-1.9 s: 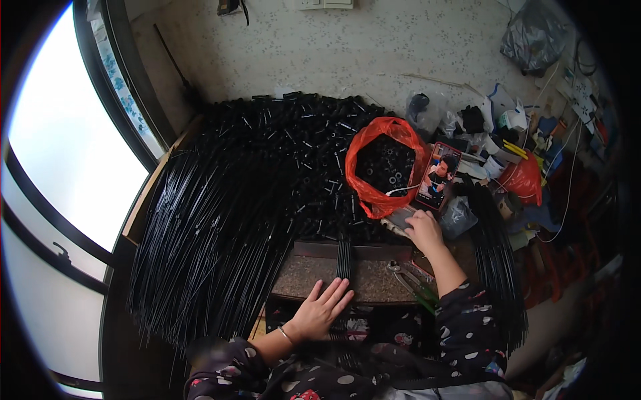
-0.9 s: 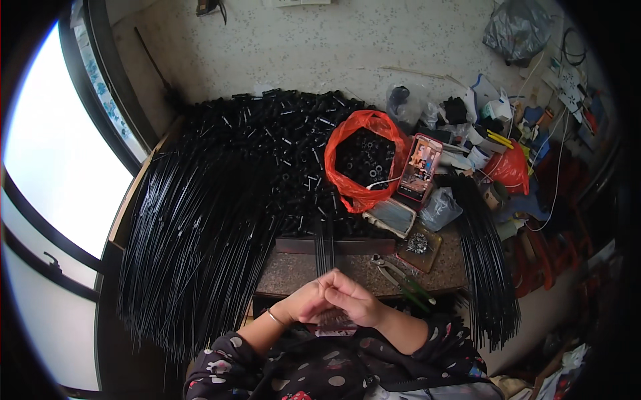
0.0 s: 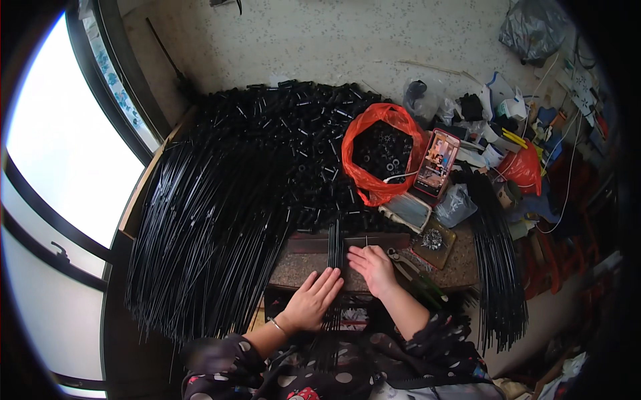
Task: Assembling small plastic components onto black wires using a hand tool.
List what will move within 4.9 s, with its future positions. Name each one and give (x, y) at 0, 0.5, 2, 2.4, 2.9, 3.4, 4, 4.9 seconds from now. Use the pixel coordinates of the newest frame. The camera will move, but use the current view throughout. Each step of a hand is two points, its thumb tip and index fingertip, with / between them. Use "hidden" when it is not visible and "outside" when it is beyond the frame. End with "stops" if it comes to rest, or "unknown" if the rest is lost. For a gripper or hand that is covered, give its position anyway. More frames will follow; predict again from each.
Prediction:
bundle of thin black ribs: (334, 290) (325, 274) (341, 272) (339, 287) stops
thin silver wire: (367, 243) (355, 249) hidden hidden (377, 223) (353, 229) (350, 223) (352, 232)
left hand: (338, 315)/(340, 279) (340, 304)/(340, 296) (350, 299)/(359, 274) (338, 298)/(350, 264) (343, 320)/(346, 277) (339, 317)/(344, 280) unknown
right hand: (367, 247)/(363, 249) (363, 246)/(363, 245) (356, 273)/(332, 281) (332, 351)/(316, 346) (378, 227)/(377, 223) (367, 235)/(359, 228) (363, 224)/(360, 224) (366, 235)/(362, 234)

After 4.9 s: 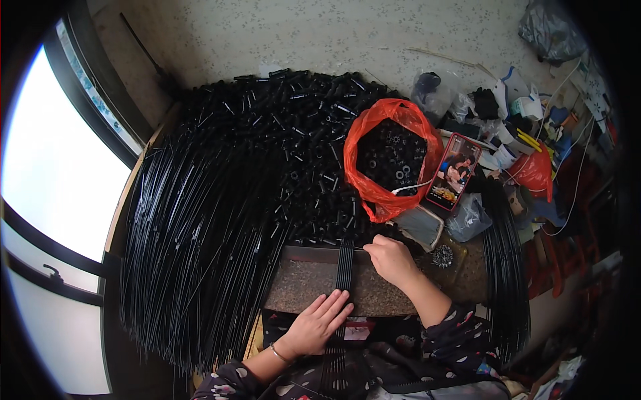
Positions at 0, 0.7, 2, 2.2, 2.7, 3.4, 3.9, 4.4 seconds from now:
left hand: (338, 337)/(350, 303) (336, 336)/(351, 301) (337, 334)/(351, 302) (336, 337)/(350, 307) (336, 337)/(350, 307) (336, 338)/(351, 307) (334, 340)/(350, 307) (351, 352)/(355, 305)
right hand: (373, 252)/(369, 250) (385, 245)/(384, 242) (423, 229)/(424, 226) (421, 226)/(421, 226) (392, 253)/(384, 249) (388, 254)/(381, 250) (381, 249)/(373, 245) (366, 244)/(365, 239)

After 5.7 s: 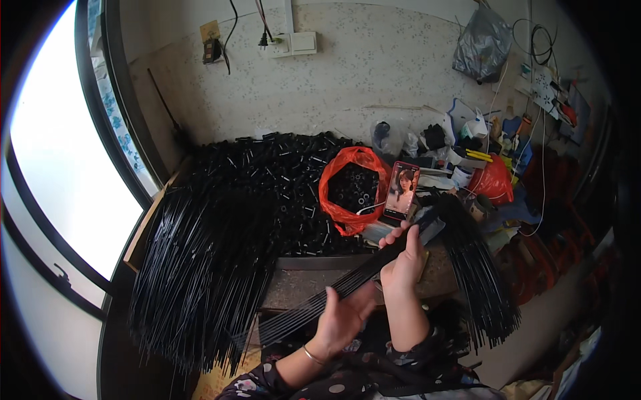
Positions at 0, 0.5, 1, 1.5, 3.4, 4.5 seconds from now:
bundle of thin black ribs: (346, 285) (334, 308) (358, 324) (349, 324) (349, 336) (340, 344)
thin silver wire: hidden hidden hidden (336, 296) (335, 303) (328, 312)
black plastic tube with collar: hidden hidden hidden hidden (290, 249) (291, 280)
left hand: (336, 287)/(364, 282) (342, 268)/(343, 265) (306, 191)/(305, 190) (301, 199)/(299, 196) (291, 255)/(287, 245) (306, 275)/(307, 278)
right hand: (420, 230)/(405, 227) (337, 305)/(328, 303) (361, 295)/(356, 295) (351, 293)/(345, 294) (349, 304)/(346, 302) (338, 312)/(336, 309)

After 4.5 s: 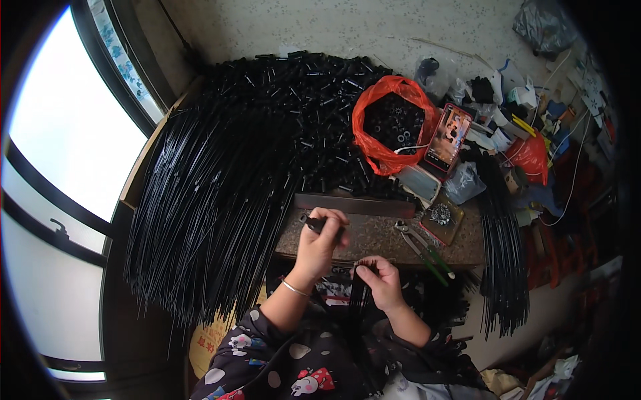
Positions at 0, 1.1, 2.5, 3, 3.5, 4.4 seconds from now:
bundle of thin black ribs: (360, 305) (358, 306) (352, 318) (356, 309) stops
thin silver wire: (351, 265) (358, 265) (350, 280) (360, 269) (354, 274) (357, 280)
short black plastic sleeve: (339, 236) (353, 258) (343, 281) (355, 265) (354, 268) (355, 280)
black plastic tube with collar: (314, 224) (322, 258) (317, 269) (326, 238) (351, 244) (351, 263)
left hand: (333, 220)/(334, 223) (345, 266)/(348, 254) (338, 286)/(337, 279) (348, 242)/(361, 225) (353, 255)/(360, 240) (351, 271)/(349, 259)
right hand: (362, 267)/(360, 263) (360, 270)/(365, 262) (355, 285)/(340, 284) (359, 278)/(354, 277) (358, 279)/(356, 279) (358, 285)/(353, 283)

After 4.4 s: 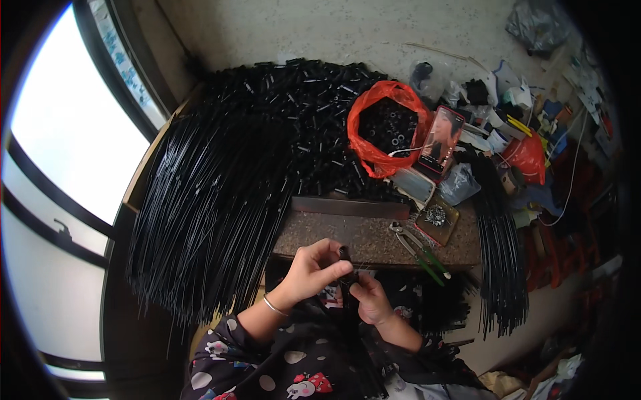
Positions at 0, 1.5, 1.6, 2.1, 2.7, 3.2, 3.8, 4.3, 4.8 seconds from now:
bundle of thin black ribs: (352, 312) (344, 259) (340, 262) (343, 264) (340, 261) (368, 307) (299, 238) (287, 256) (304, 262)
green-handled pliers: (417, 250) (417, 250) (417, 250) (417, 250) (417, 250) (417, 250) (391, 263) (367, 302) (360, 307)
thin silver wire: (352, 279) (367, 271) (365, 275) (362, 268) (358, 260) hidden hidden hidden hidden
black plastic tube with collar: (346, 262) (360, 249) (357, 251) (351, 250) (342, 251) (371, 299) (305, 227) (292, 251) (309, 257)
left hand: (345, 270)/(343, 259) (366, 271)/(360, 253) (361, 275)/(356, 258) (358, 287)/(360, 255) (360, 272)/(359, 261) (369, 293)/(370, 278) (355, 284)/(324, 192) (342, 314)/(320, 207) (343, 321)/(336, 242)
right hand: (353, 284)/(349, 282) (359, 271)/(364, 262) (356, 274)/(360, 265) (349, 273)/(360, 265) (352, 269)/(363, 256) (393, 286)/(382, 293) (404, 308)/(408, 299) (405, 324)/(391, 323) (365, 337)/(358, 324)

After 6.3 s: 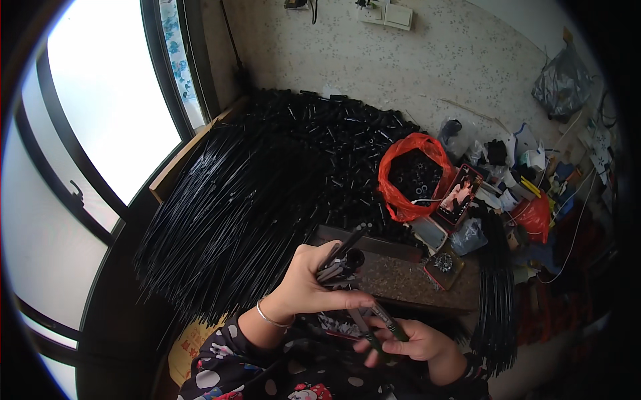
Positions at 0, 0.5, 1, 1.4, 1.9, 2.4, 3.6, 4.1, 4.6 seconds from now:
bundle of thin black ribs: (335, 268) (319, 264) (303, 254) (318, 257) (334, 261) (342, 261) (364, 265) (359, 266) (358, 267)
green-handled pliers: (373, 322) (369, 310) (417, 287) (405, 289) (370, 314) (390, 305) (375, 317) (439, 254) (429, 260)
black plastic tube with collar: (352, 262) (326, 260) (315, 261) (326, 258) (345, 257) (358, 258) (372, 262) (363, 267) (364, 268)
left hand: (370, 304)/(359, 266) (365, 291)/(356, 261) (344, 291)/(334, 268) (340, 288)/(339, 271) (357, 278)/(356, 259) (376, 306)/(364, 258) (392, 290)/(374, 270) (390, 288)/(381, 265) (389, 287)/(380, 271)
right hand: (376, 343)/(359, 318) (364, 331)/(369, 317) (415, 339)/(412, 315) (434, 311)/(433, 302) (370, 342)/(372, 324) (388, 321)/(397, 293) (361, 345)/(356, 341) (444, 272)/(448, 263) (446, 269)/(444, 266)

